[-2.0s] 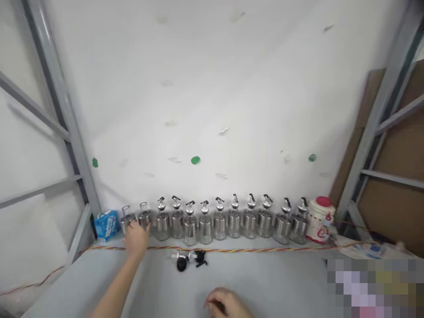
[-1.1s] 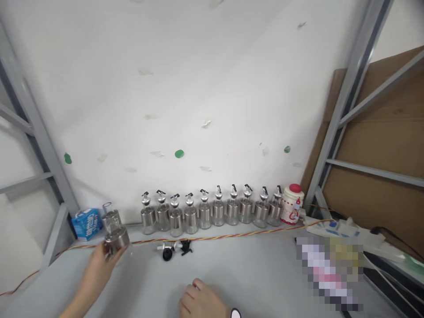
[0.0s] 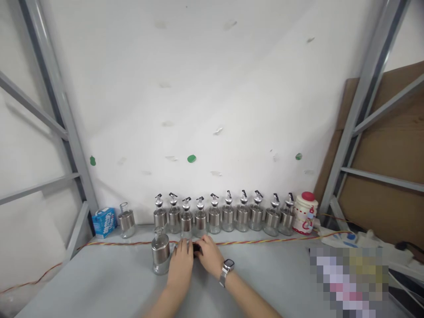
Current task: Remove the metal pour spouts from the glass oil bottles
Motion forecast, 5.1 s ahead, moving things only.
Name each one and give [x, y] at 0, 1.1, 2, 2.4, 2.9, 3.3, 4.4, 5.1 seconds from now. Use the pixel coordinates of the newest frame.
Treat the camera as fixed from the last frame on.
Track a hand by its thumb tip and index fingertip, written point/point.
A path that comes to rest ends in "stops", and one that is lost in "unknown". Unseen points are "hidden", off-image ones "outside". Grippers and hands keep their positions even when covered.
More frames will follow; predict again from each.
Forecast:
metal pour spout with black stopper: [195, 248] [210, 263] [212, 268] [212, 268] [211, 260] [206, 260] [211, 269] [211, 265]
left hand: [184, 256]/[191, 242] [213, 271]/[212, 258] [212, 277]/[213, 280] [212, 274]/[217, 283] [211, 268]/[213, 268] [205, 270]/[205, 265] [206, 268]/[209, 270] [209, 274]/[210, 275]
right hand: [199, 250]/[194, 245] [217, 250]/[216, 253] [213, 262]/[216, 261] [212, 263]/[217, 264] [215, 253]/[213, 251] [212, 257]/[208, 245] [212, 254]/[210, 261] [215, 255]/[217, 263]

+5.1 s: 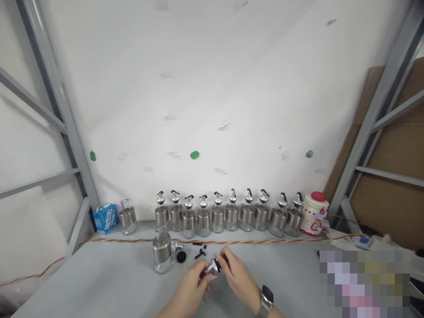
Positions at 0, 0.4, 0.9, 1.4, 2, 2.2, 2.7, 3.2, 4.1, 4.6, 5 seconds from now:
metal pour spout with black stopper: [214, 266] [216, 269] [213, 275] [213, 274] [212, 266] [211, 263] [213, 252] [207, 263] [215, 266] [213, 268] [214, 276]
left hand: [212, 276]/[213, 277] [215, 273]/[215, 279] [210, 264]/[215, 276] [210, 259]/[212, 282] [206, 254]/[212, 277] [205, 255]/[210, 261] [203, 260]/[208, 271] [206, 268]/[209, 272] [206, 262]/[211, 279] [209, 265]/[212, 276] [210, 269]/[212, 287]
right hand: [219, 256]/[221, 264] [217, 253]/[220, 273] [218, 262]/[213, 279] [218, 265]/[214, 271] [216, 249]/[216, 275] [215, 253]/[214, 269] [220, 259]/[218, 260] [213, 269]/[212, 279] [218, 255]/[216, 273] [216, 257]/[212, 274] [214, 260]/[210, 272]

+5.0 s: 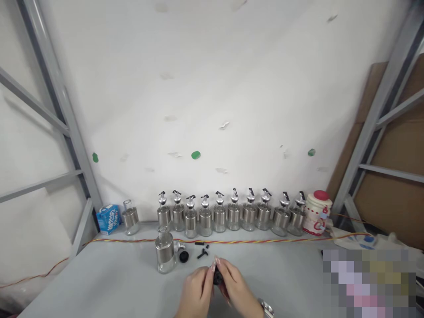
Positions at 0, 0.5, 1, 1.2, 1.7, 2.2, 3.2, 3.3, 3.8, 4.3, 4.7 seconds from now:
glass oil bottle with steel sleeve: [165, 251] [165, 251] [165, 251] [165, 251] [166, 247] hidden [177, 247] [173, 246] [167, 256] stops
metal pour spout with black stopper: [217, 276] [216, 277] [206, 261] [206, 260] [209, 259] [216, 250] [220, 257] [220, 259] [212, 269] [210, 272] [211, 273]
left hand: [212, 269]/[215, 287] [212, 268]/[214, 286] [201, 254]/[205, 279] [201, 251]/[206, 281] [177, 241]/[164, 233] unknown
right hand: [217, 260]/[213, 272] [215, 263]/[221, 282] [216, 260]/[215, 259] [212, 263]/[212, 267] [217, 265]/[216, 266] [223, 252]/[222, 256] [227, 250]/[230, 247] [227, 252]/[229, 248] [217, 260]/[216, 251] [212, 247]/[207, 244] [211, 247]/[207, 247]

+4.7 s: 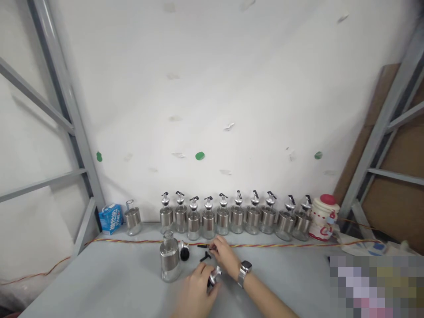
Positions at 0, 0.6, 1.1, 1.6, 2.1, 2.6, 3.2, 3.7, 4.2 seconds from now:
metal pour spout with black stopper: [214, 277] [208, 269] [213, 275] [215, 277] [216, 275] [196, 277] [196, 272] [193, 260] [192, 261]
black plastic spout lever: [205, 258] [205, 258] [205, 258] [205, 258] [205, 258] [205, 258] [210, 258] [215, 275] [216, 273]
small black spout plug: [211, 249] [224, 258] [218, 264] [221, 268] [221, 268] hidden hidden hidden hidden
left hand: [214, 284]/[218, 275] [218, 266]/[217, 272] [224, 271]/[221, 278] [226, 274]/[223, 284] [225, 275]/[222, 281] [201, 249]/[201, 272] [200, 245]/[199, 265] [204, 258]/[200, 258] [204, 257]/[201, 257]
right hand: [214, 250]/[210, 250] [224, 253]/[221, 248] [224, 259]/[225, 260] [222, 264]/[223, 264] [225, 260]/[217, 265] [219, 261]/[213, 255] [218, 261]/[214, 262] [220, 270]/[212, 268] [224, 274]/[216, 272]

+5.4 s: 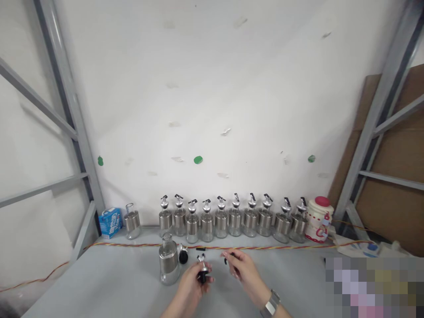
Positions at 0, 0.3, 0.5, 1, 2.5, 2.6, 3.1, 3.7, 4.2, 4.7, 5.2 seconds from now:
metal pour spout with black stopper: [203, 270] [201, 275] [205, 275] [208, 277] [210, 281] [210, 282] [210, 281] [208, 282] [208, 281] [207, 279] [206, 278]
black plastic spout lever: [225, 261] [222, 255] [221, 253] [216, 269] [215, 277] [215, 278] [215, 278] [213, 278] stops
left hand: [207, 258]/[208, 264] [202, 251]/[208, 266] [206, 256]/[208, 266] [214, 263]/[211, 277] [218, 281]/[219, 279] [218, 283]/[219, 281] [219, 282]/[220, 279] [215, 280]/[216, 280] [219, 282]/[215, 277] [214, 277]/[215, 280] [212, 273]/[213, 282]
right hand: [224, 251]/[221, 257] [227, 252]/[221, 249] [225, 256]/[223, 257] [218, 263]/[216, 261] [216, 272]/[220, 280] [216, 272]/[220, 280] [217, 270]/[222, 279] [214, 271]/[219, 282] [217, 268]/[220, 280] [217, 268]/[218, 281] [215, 271]/[215, 283]

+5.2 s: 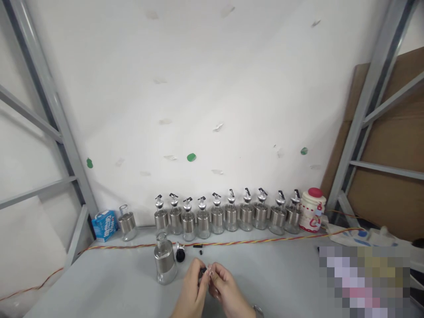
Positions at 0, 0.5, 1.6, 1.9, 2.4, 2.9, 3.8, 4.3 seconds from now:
left hand: [208, 270]/[209, 278] [203, 266]/[205, 268] [200, 261]/[206, 274] [203, 264]/[208, 274] [205, 268]/[210, 276] [203, 267]/[209, 278] [206, 262]/[205, 273] [207, 264]/[207, 273]

